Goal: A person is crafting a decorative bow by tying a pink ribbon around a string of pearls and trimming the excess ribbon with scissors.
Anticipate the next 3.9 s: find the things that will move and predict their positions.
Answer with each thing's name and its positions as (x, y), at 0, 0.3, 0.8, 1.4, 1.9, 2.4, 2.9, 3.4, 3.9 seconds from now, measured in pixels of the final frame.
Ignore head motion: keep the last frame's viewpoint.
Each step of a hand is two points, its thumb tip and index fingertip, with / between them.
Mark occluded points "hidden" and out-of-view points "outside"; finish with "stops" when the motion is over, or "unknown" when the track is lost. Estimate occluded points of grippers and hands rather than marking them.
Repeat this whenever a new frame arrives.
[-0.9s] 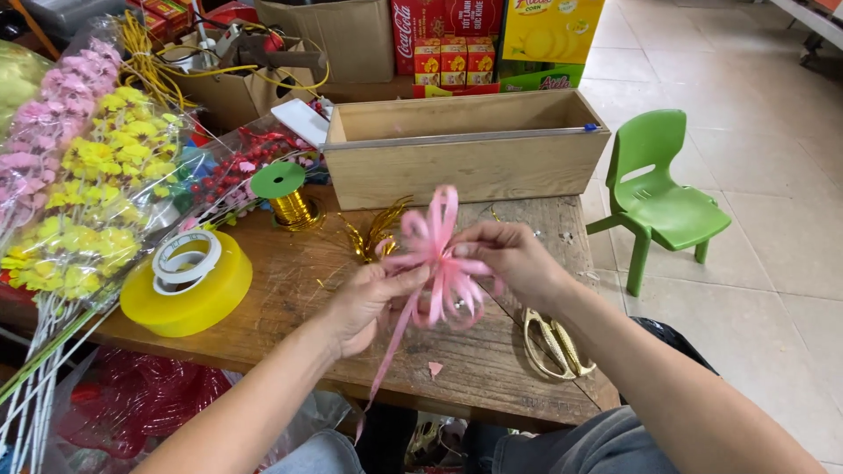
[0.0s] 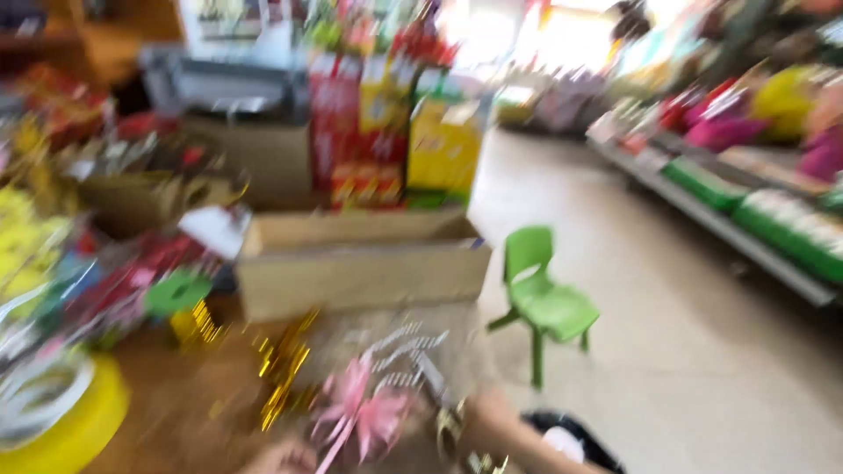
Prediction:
pink ribbon bow: (361, 411) (366, 407) (317, 399) (320, 432) (344, 418) (354, 406) (358, 426) (324, 439) (335, 431)
gold-handled scissors: (445, 412) (474, 403) (400, 469) outside outside outside (399, 473) outside (406, 465)
left hand: outside/(314, 452) (330, 426)/(341, 403) (331, 412)/(345, 340) (339, 424)/(346, 345) (342, 425)/(350, 343) (344, 428)/(350, 347) (353, 418)/(352, 375) (320, 397)/(321, 399) (316, 427)/(305, 417)
right hand: (461, 453)/(473, 436) (464, 389)/(462, 399) outside outside outside outside outside outside outside

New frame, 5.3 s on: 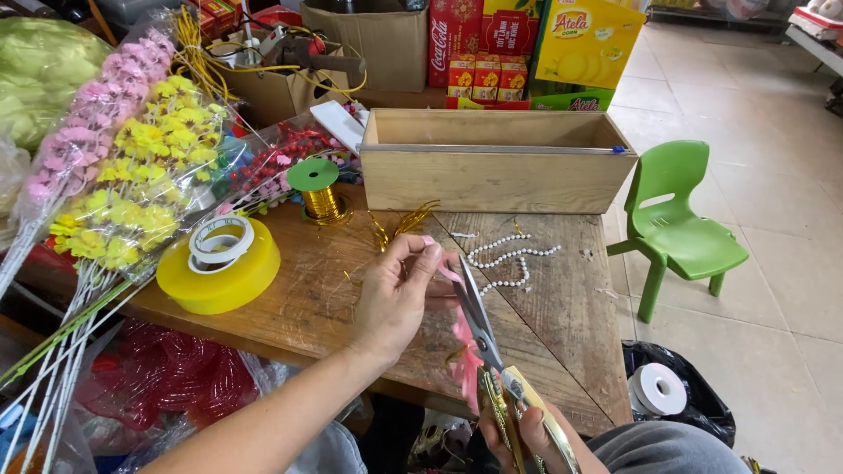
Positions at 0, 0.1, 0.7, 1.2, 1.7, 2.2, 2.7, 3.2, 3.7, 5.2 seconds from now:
pink ribbon bow: (464, 359) (463, 365) (467, 353) (428, 356) (465, 386) (450, 397) (453, 412) (419, 437) (403, 448) (397, 467)
gold-handled scissors: (502, 375) (502, 376) (497, 379) (511, 378) (503, 390) (511, 387) (509, 389) (545, 403) (557, 398) (560, 375)
left hand: (437, 252)/(443, 255) (437, 248)/(443, 254) (438, 251)/(444, 262) (426, 247)/(442, 254) (458, 284)/(472, 258) (466, 341)/(482, 261) (465, 340)/(478, 260) (448, 385)/(488, 309) (426, 420)/(504, 367) (436, 420)/(504, 347)
right hand: (532, 402)/(475, 403) (530, 405)/(472, 403) (524, 424)/(472, 380) (516, 429)/(508, 413) (521, 437)/(489, 411) (528, 428)/(504, 424) (519, 423)/(504, 417) (584, 444)/(546, 425) (607, 421)/(556, 402) (601, 402)/(597, 393)

